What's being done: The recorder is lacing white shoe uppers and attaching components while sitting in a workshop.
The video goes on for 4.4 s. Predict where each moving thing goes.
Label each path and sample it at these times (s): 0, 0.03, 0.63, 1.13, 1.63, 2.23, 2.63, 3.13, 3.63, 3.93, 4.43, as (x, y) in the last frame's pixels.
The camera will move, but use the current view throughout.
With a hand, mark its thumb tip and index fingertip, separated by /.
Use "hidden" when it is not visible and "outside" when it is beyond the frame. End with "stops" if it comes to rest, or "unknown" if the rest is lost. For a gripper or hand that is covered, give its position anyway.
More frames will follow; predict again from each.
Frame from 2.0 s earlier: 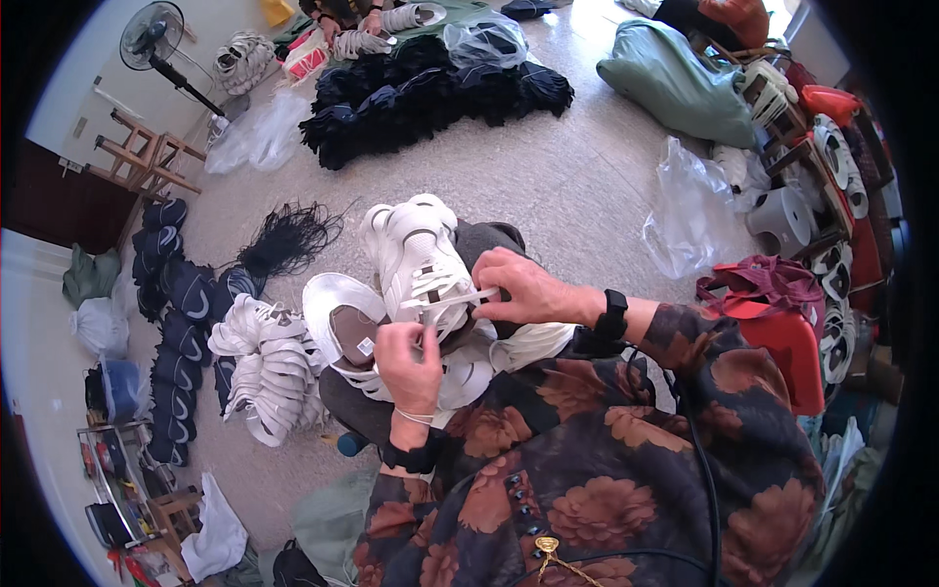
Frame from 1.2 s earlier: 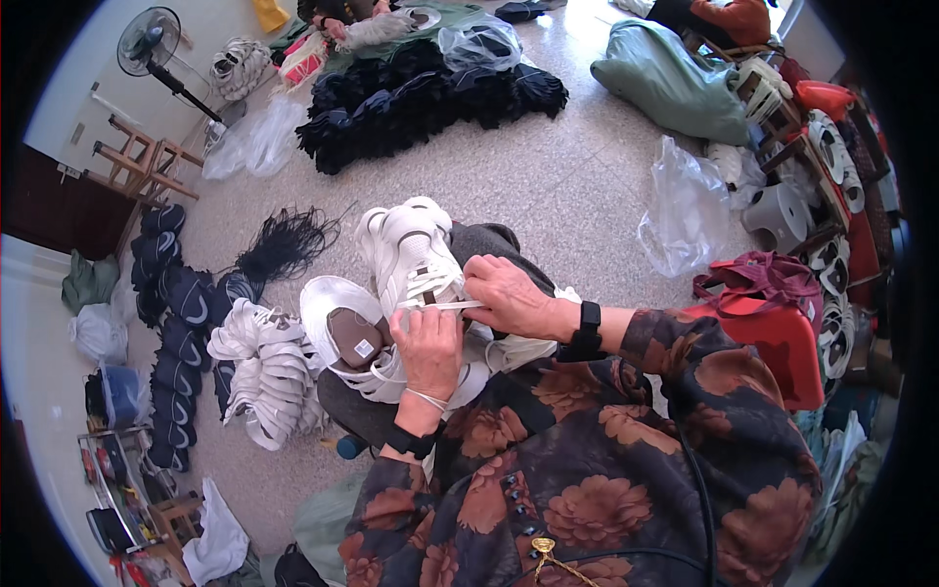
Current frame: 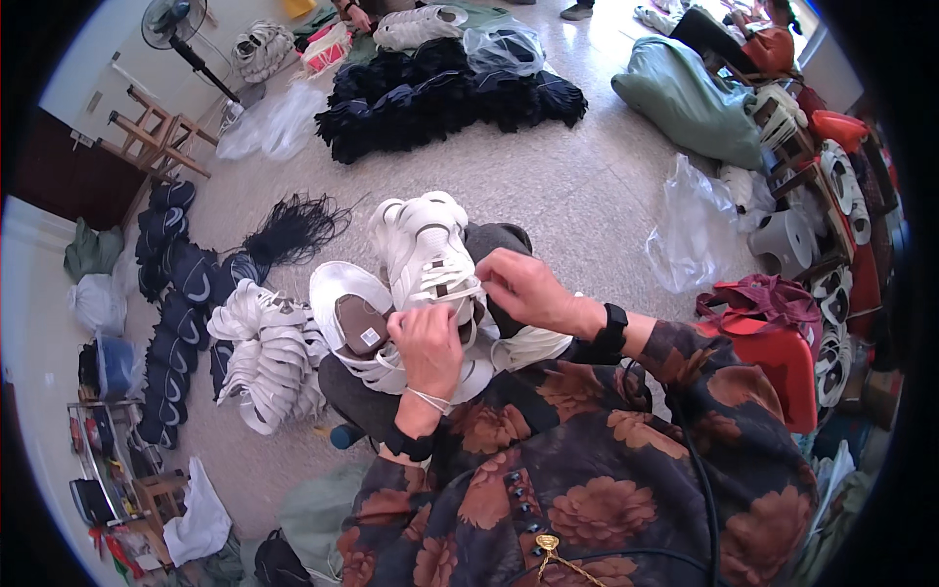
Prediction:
white shoe upper with brown tongue: (440, 291) (440, 292) (435, 293) (433, 299) (427, 299) (428, 298) (426, 305) (435, 294) (436, 293) (438, 288) (443, 290)
flat white shoelace: (452, 291) (451, 292) (437, 318) (389, 316) (424, 303) (416, 294) (399, 302) (437, 296) (443, 298) (470, 301) (457, 303)
left hand: (453, 316)/(451, 311) (455, 316)/(453, 311) (407, 348)/(409, 328) (310, 359)/(312, 348) (389, 326)/(393, 319) (419, 307)/(420, 308) (429, 314)/(420, 310) (429, 317)/(419, 310) (423, 315)/(417, 315) (425, 314)/(417, 314) (414, 310)/(411, 306)
right hand: (488, 291)/(482, 277) (484, 296)/(475, 282) (463, 315)/(443, 291) (449, 294)/(454, 288) (439, 249)/(429, 245) (402, 263)/(403, 269) (383, 287)/(379, 285) (453, 317)/(456, 314) (474, 310)/(480, 311) (564, 300)/(569, 302) (526, 307)/(533, 306)

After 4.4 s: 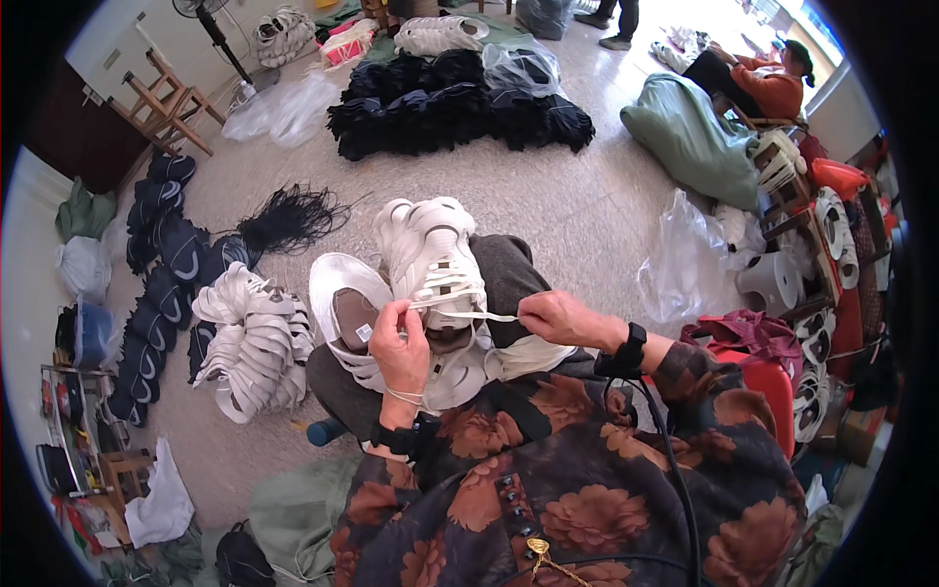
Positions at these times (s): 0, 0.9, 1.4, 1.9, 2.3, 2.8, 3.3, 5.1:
white shoe upper with brown tongue: (446, 293) (440, 294) (442, 291) (440, 291) (434, 293) (362, 279) (348, 287) (348, 287)
white shoe upper with brown tongue: hidden hidden hidden hidden hidden (425, 240) (411, 264) (434, 267)
flat white shoelace: (458, 308) (457, 312) (449, 303) (438, 302) (415, 311) hidden hidden hidden
left hand: (415, 310)/(412, 305) (416, 308)/(410, 305) (412, 308)/(409, 311) (410, 318)/(402, 306) (390, 316)/(382, 307) (436, 373)/(426, 361) (411, 322)/(395, 299) (473, 351)/(477, 350)
right hand: (524, 319)/(530, 319) (512, 307)/(508, 301) (494, 301)/(491, 301) (487, 298)/(483, 290) (468, 307)/(469, 296) (354, 297)/(361, 289) (443, 281)/(440, 254) (512, 343)/(510, 341)

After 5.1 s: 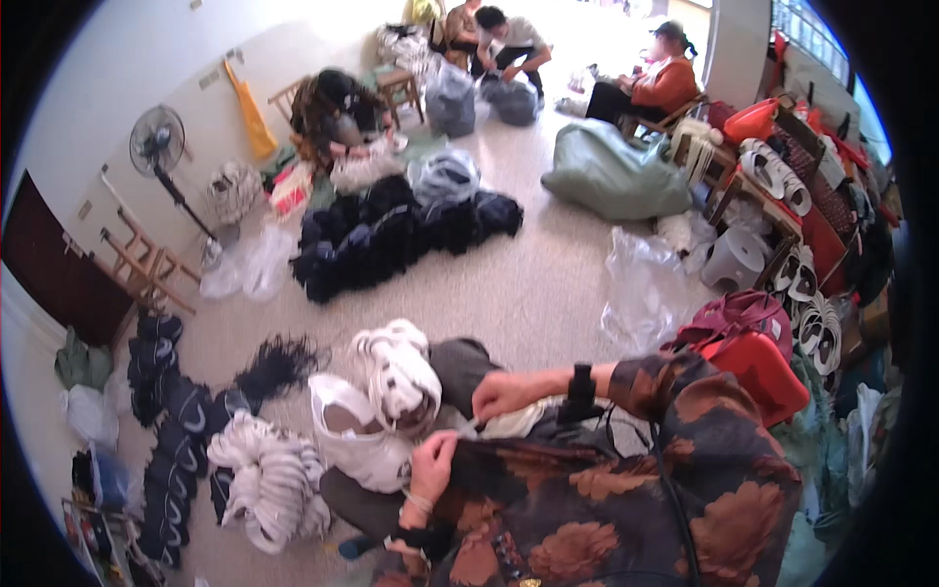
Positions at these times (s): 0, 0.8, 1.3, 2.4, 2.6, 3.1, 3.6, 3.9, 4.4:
flat white shoelace: (467, 429) (443, 407) (464, 411) (435, 380) (432, 379) (424, 380) (424, 389) (430, 390) (422, 385)
left hand: (453, 437)/(458, 436) (398, 424)/(405, 434) (405, 477)/(403, 483) (438, 402)/(419, 381) (439, 403)/(417, 380) (441, 399)/(425, 378) (432, 400)/(429, 388) (416, 393)/(424, 391) (425, 389)/(423, 391)
right hand: (482, 421)/(482, 420) (488, 393)/(497, 403) (517, 301)/(531, 325) (435, 367)/(432, 368) (430, 370)/(432, 373) (426, 372)/(427, 369) (417, 385)/(436, 376) (428, 383)/(440, 373) (439, 389)/(448, 380)

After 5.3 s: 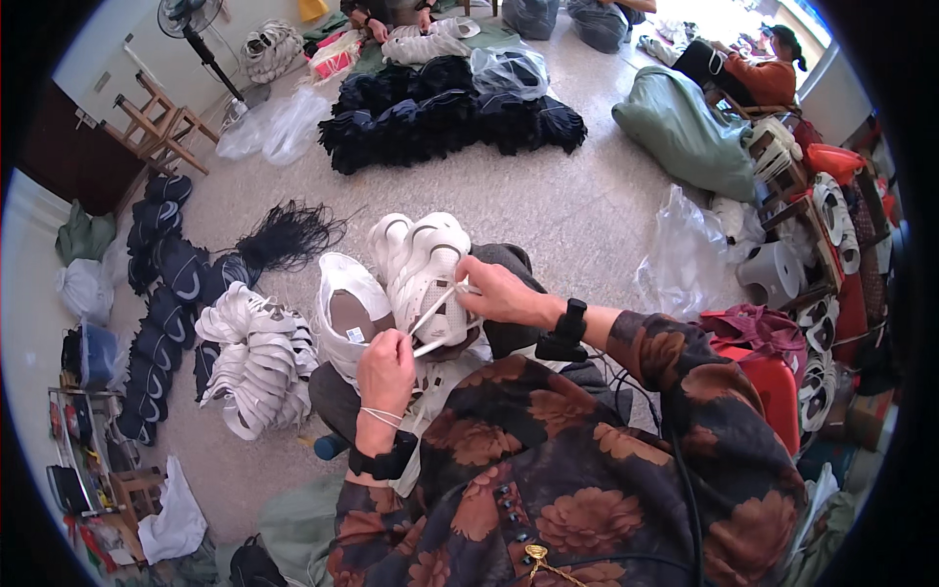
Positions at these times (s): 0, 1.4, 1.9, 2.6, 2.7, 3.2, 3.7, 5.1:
flat white shoelace: (434, 310) (474, 285) (499, 311) (475, 303) (479, 302) (463, 294) (464, 293) (456, 291)
left hand: (411, 335)/(407, 340) (472, 332)/(472, 328) (444, 339)/(445, 340) (447, 323)/(446, 323) (442, 321)/(441, 321) (455, 322)/(451, 319) (444, 325)/(441, 324) (435, 297)/(446, 273)
right hand: (465, 294)/(467, 280) (499, 312)/(491, 307) (568, 274)/(571, 275) (509, 294)/(508, 295) (521, 289)/(520, 288) (468, 319)/(461, 314) (464, 325)/(462, 320) (465, 291)/(465, 291)

